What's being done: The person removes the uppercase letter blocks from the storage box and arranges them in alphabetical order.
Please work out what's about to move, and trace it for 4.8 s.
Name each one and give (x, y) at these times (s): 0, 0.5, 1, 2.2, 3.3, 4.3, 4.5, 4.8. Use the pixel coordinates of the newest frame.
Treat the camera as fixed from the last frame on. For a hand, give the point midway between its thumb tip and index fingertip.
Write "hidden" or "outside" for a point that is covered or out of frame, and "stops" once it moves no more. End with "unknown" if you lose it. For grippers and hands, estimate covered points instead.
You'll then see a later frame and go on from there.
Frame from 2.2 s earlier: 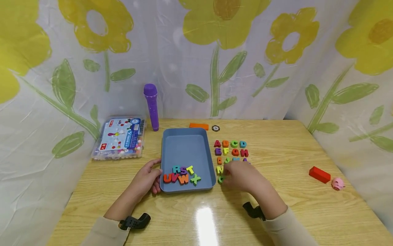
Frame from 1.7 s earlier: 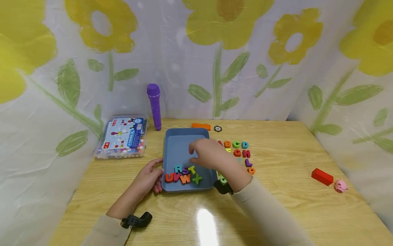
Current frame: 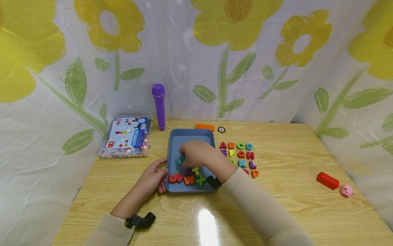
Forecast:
teal letter R block: (181, 161) (223, 155) (238, 177) hidden hidden hidden (238, 181) (238, 181)
purple letter S block: (189, 172) (189, 172) (189, 172) (189, 172) (188, 169) (200, 157) (224, 156) (245, 170)
right hand: (181, 162) (218, 159) (235, 179) (197, 164) (185, 168) (198, 160) (218, 160) (238, 171)

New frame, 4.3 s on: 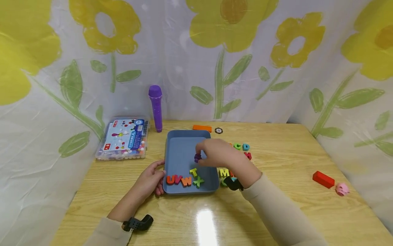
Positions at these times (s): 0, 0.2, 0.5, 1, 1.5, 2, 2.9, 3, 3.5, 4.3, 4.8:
purple letter S block: (198, 158) (221, 157) (242, 170) (245, 182) (245, 182) hidden hidden hidden (246, 182) stops
yellow letter T block: (193, 172) (193, 172) (193, 172) (193, 172) (193, 172) (193, 172) (194, 164) (200, 160) (250, 167) (255, 181) (255, 182)
right hand: (195, 161) (215, 160) (236, 172) (241, 185) (239, 180) (194, 166) (191, 166) (196, 163) (243, 169) (248, 181) (194, 161)

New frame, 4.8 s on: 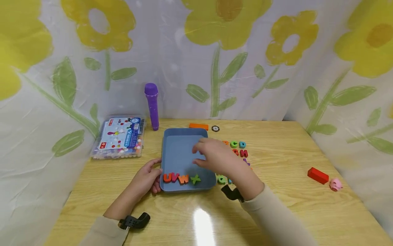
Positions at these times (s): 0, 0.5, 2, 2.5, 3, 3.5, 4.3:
red-orange letter U block: (168, 178) (166, 178) (227, 178) (224, 189) stops
right hand: (190, 159) (166, 176) (223, 181) (220, 191) (204, 177) (172, 172) (173, 171)

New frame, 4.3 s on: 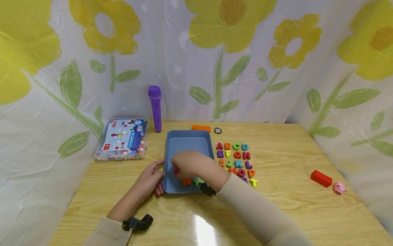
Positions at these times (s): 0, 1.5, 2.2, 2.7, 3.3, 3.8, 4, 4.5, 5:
crimson letter V block: (176, 172) (237, 190) hidden hidden (237, 192) stops
orange letter W block: (187, 182) (187, 182) (185, 181) (186, 180) (232, 167) (249, 193) stops
right hand: (175, 173) (229, 190) (182, 178) (186, 179) (227, 169) (245, 192) (244, 193) (219, 175) (195, 182)

